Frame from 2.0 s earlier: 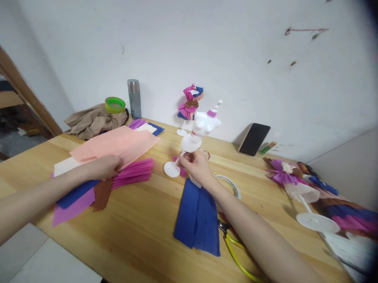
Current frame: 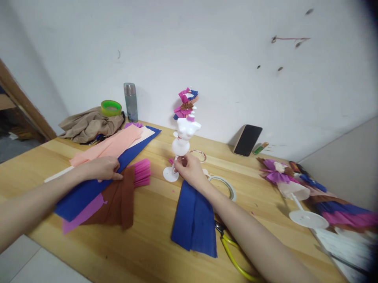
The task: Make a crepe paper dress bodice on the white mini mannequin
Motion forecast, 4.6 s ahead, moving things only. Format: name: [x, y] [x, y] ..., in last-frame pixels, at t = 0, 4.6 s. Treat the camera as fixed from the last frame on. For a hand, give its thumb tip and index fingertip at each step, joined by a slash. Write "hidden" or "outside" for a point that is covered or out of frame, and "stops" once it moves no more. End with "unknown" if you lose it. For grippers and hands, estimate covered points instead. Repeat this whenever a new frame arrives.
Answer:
long dark blue crepe paper sheet: [103, 179] [114, 178]
long purple crepe paper sheet: [84, 214] [146, 214]
left hand: [122, 177]/[111, 175] [146, 220]/[143, 223]

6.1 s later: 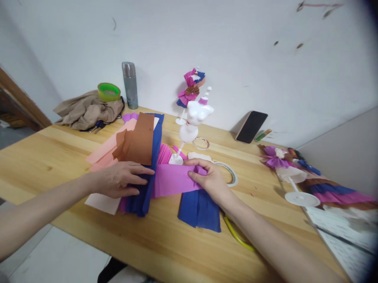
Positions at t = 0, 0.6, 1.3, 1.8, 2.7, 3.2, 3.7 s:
brown crepe paper sheet: [137, 141] [139, 140] [145, 140] [149, 123] [159, 129] [134, 143] [144, 145]
peach crepe paper sheet: [106, 150] [106, 150] [106, 150] [120, 149] hidden hidden [124, 132]
cream crepe paper sheet: [105, 201] [105, 201] [105, 201] [111, 183] hidden hidden [115, 170]
long purple crepe paper sheet: [171, 180] [177, 181] [163, 201] stops
left hand: [139, 190]/[147, 187] [149, 172]/[147, 169] [148, 132]/[150, 124] [126, 152]/[121, 154] unknown
right hand: [189, 171]/[186, 165] [191, 173]/[187, 168] [139, 171]/[144, 156] [156, 138]/[153, 144] [164, 141]/[163, 149] [139, 166]/[136, 167] [132, 172]/[130, 175]

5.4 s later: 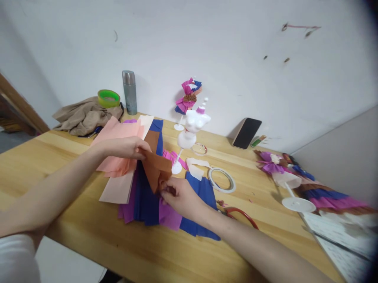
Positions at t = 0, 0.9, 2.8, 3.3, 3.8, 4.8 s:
brown crepe paper sheet: [155, 164] [134, 176] [127, 149] stops
long dark blue crepe paper sheet: [148, 193] [148, 193] hidden [125, 176] stops
long purple crepe paper sheet: [169, 214] [169, 208] [152, 187] [153, 188] [153, 187] [154, 184]
scissors with yellow and red handles: [232, 212] [232, 212] [230, 228] [219, 236] [203, 247] [183, 231]
right hand: [163, 194]/[161, 197] [165, 197]/[165, 199] [233, 218]/[219, 206] unknown

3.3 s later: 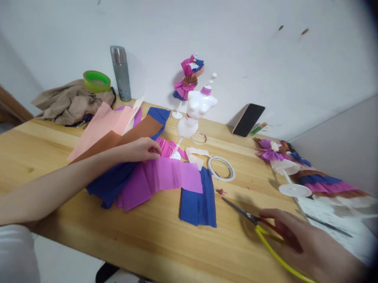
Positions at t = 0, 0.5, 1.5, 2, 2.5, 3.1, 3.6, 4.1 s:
scissors with yellow and red handles: [220, 227] [205, 240] [182, 225] [183, 235] [192, 226] [179, 199] [177, 196] [176, 198]
left hand: [159, 157]/[160, 158] [161, 161]/[165, 159] [162, 152]/[169, 152] [160, 162]/[171, 163] [159, 144]/[166, 139] [169, 139]/[178, 134] [170, 141]/[177, 134] unknown

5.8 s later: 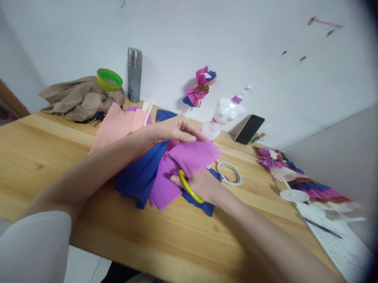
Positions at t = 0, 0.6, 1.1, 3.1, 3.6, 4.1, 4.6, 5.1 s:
brown crepe paper sheet: [149, 146] [149, 146] [149, 146] [121, 135] [116, 139] [134, 94] [220, 77] [198, 105]
long purple crepe paper sheet: [165, 179] [182, 200] stops
small purple crepe paper piece: [196, 154] [205, 152] [212, 202] [195, 196] [201, 199] [207, 203] [215, 208] [215, 208]
scissors with yellow and red handles: [184, 179] [207, 198] [240, 214] stops
left hand: [196, 143]/[205, 140] [202, 138]/[208, 135] [205, 202]/[221, 194] [147, 144]/[140, 134] [147, 140]/[145, 139] [153, 86]/[147, 82] [302, 69]/[264, 58] [212, 113]/[208, 98]
right hand: [169, 175]/[173, 167] [197, 202]/[199, 194] [246, 192]/[237, 196] [197, 193]/[196, 196] unknown

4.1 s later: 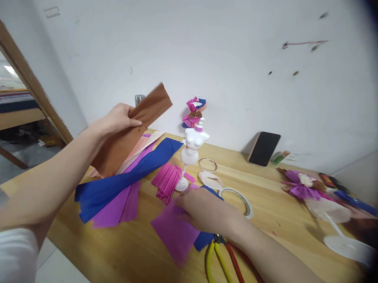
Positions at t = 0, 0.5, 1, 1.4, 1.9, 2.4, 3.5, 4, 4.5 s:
brown crepe paper sheet: [131, 130] [168, 120] [165, 138] [205, 172] [197, 168] [192, 183] [185, 147] stops
left hand: [141, 124]/[139, 121] [189, 121]/[186, 109] [170, 145]/[174, 131] [202, 192]/[202, 185] [189, 153]/[185, 177] [200, 183]/[214, 169] [169, 145]/[175, 133] [170, 145]/[174, 136] [170, 141]/[172, 134]

